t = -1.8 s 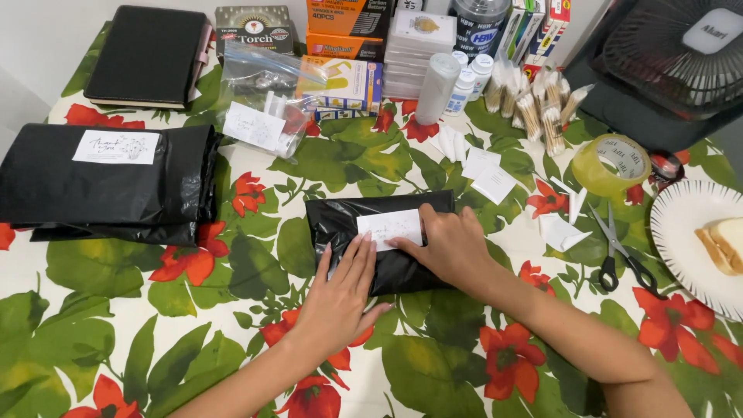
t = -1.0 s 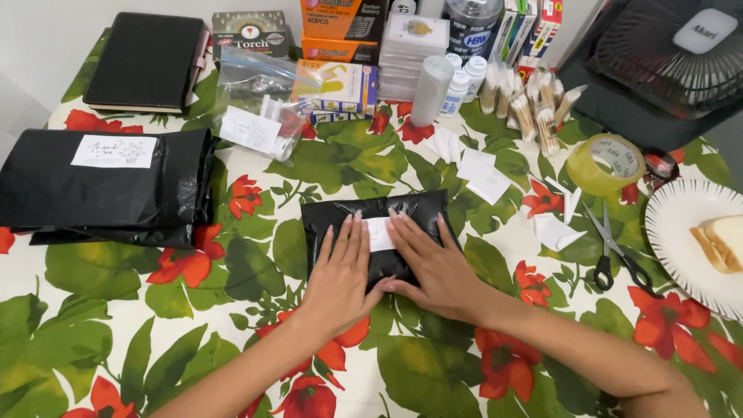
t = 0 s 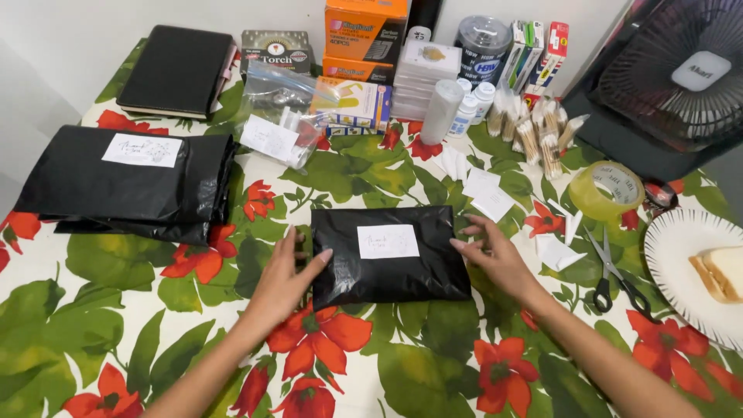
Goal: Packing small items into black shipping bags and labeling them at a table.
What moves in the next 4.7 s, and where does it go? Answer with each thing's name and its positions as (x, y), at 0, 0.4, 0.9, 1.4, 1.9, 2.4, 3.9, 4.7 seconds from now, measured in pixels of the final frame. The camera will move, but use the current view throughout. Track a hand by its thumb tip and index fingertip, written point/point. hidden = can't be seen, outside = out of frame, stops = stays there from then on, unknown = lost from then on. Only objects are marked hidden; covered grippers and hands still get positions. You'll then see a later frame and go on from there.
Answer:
black shipping bag with white label: (389, 254) (391, 258) (384, 191) (376, 164) (377, 165) (363, 157) (116, 172) (211, 152)
stack of black shipping bags: (130, 181) (130, 181) (130, 181) (130, 181) (130, 181) (130, 181) (137, 226) (229, 197)
clear zip bag with label: (282, 118) (282, 118) (282, 118) (282, 118) (282, 118) (282, 118) (282, 118) (325, 116)
left hand: (334, 259)/(291, 231) (346, 221)/(332, 235) (315, 166)/(322, 171) (313, 136)/(315, 128) (314, 139)/(306, 125) (305, 107)/(306, 129) (30, 131)/(39, 161) (164, 146)/(120, 157)
right hand: (454, 247)/(469, 216) (432, 238)/(437, 237) (457, 162)/(443, 172) (448, 140)/(438, 142) (449, 141)/(439, 144) (433, 138)/(430, 128) (186, 183)/(239, 177) (337, 133)/(338, 141)

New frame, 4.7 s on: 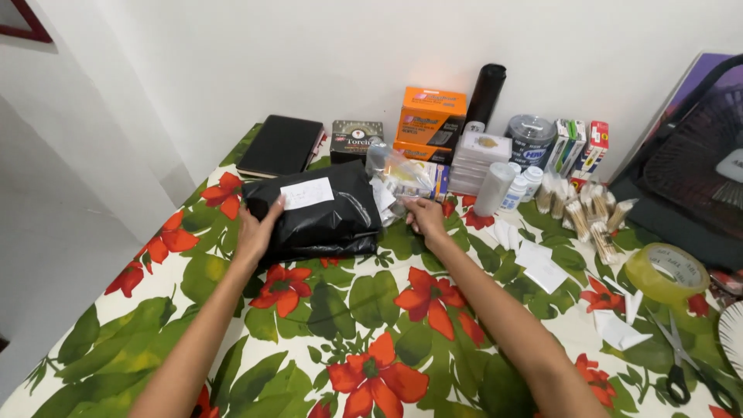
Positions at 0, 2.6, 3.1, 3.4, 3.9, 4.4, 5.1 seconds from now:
black shipping bag with white label: (311, 207) (340, 193) stops
stack of black shipping bags: (319, 244) (367, 225) stops
clear zip bag with label: (397, 186) (422, 147) stops
white printed paper slip: (546, 274) (546, 274) (546, 274) (546, 274) (546, 274) (552, 263) (500, 290)
left hand: (285, 199)/(245, 206) (350, 257)/(362, 236) (351, 260)/(365, 241) (349, 257)/(363, 239) (352, 253)/(366, 235) (356, 253)/(370, 237) (496, 292)/(490, 299)

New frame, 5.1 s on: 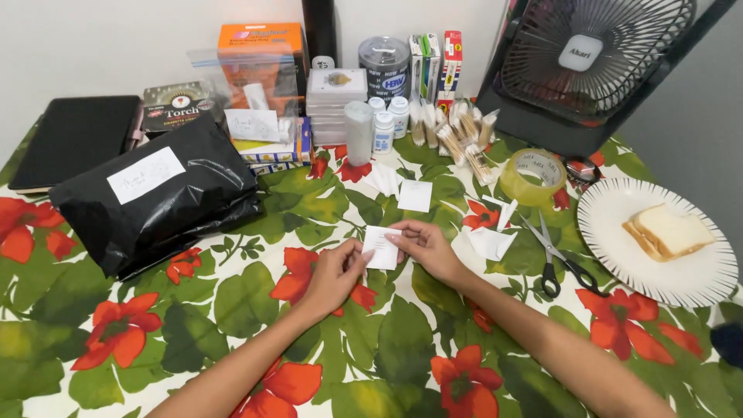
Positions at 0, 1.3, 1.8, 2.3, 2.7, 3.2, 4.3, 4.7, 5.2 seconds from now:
right hand: (390, 241)/(385, 231) (398, 230)/(395, 233) stops

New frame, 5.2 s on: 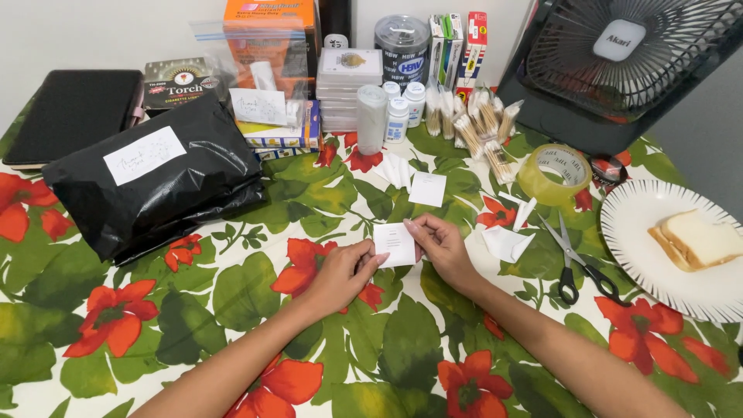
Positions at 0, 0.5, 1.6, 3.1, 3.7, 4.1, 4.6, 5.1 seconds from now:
white printed paper slip: (394, 245) (404, 235) (430, 222) stops
blue pen box: (453, 48) (453, 48) (453, 48) (453, 48) (453, 48) (453, 48) (453, 24) (442, 45)
green and white pen box: (437, 48) (437, 48) (437, 48) (423, 26) (419, 42) stops
left hand: (381, 259)/(372, 269) (375, 254)/(372, 261) (387, 286)/(380, 296) (395, 274)/(381, 283) (407, 278)/(385, 282) (396, 277)/(383, 283) stops
right hand: (409, 223)/(403, 234) (420, 218)/(415, 224) (463, 77)/(462, 47) (435, 40)/outside (433, 51)/outside (450, 60)/(444, 10) (450, 36)/outside (441, 55)/(445, 2)

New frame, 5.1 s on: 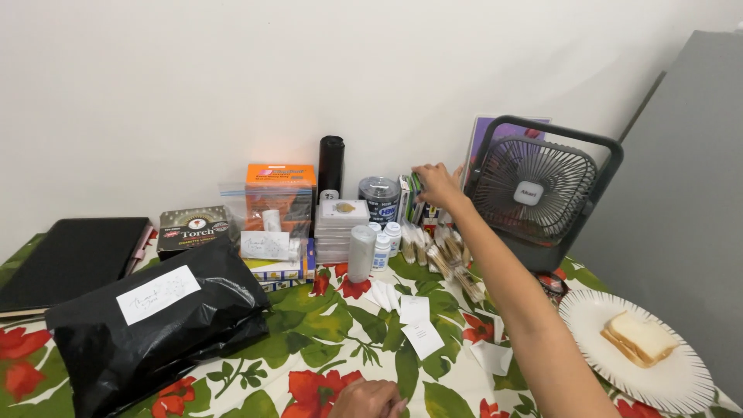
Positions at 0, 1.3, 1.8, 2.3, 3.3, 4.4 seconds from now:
blue pen box: (414, 195) (401, 294) (390, 310) (381, 332) (340, 351) (361, 374)
left hand: (402, 399)/(391, 409) (375, 343)/(364, 308) (392, 348)/(376, 321) (358, 348)/(372, 317) (362, 358)/(332, 332) (370, 361)/(345, 342)
right hand: (414, 201)/(413, 169) (449, 285)/(414, 231) (428, 295)/(406, 262) (408, 341)/(386, 316) (369, 355)/(360, 355) (349, 348)/(346, 350)

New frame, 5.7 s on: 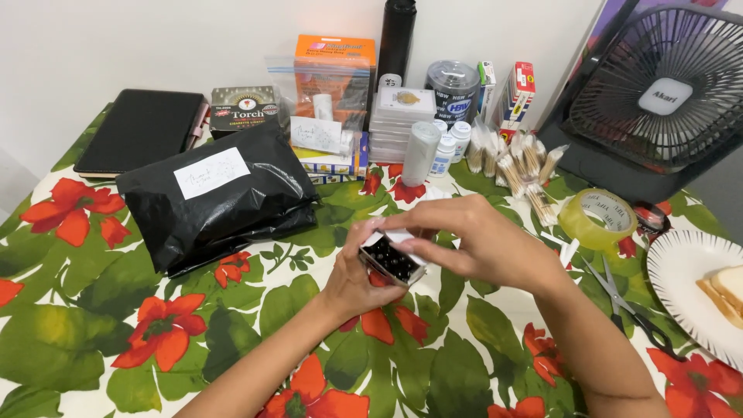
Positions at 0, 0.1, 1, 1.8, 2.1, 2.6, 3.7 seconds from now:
blue pen box: (391, 260) (393, 257) (379, 243) (425, 202) (535, 44) (500, 86) (497, 115)
left hand: (414, 275)/(379, 232) (412, 274)/(376, 226) (410, 261)/(361, 206) (391, 264)/(350, 205) (392, 254)/(373, 206) (392, 251)/(392, 216) (390, 254)/(401, 240)
right hand: (398, 247)/(380, 232) (400, 240)/(380, 214) (382, 220)/(355, 189) (434, 170)/(423, 140) (554, 14)/outside (509, 61)/(507, 41) (490, 102)/(492, 72)

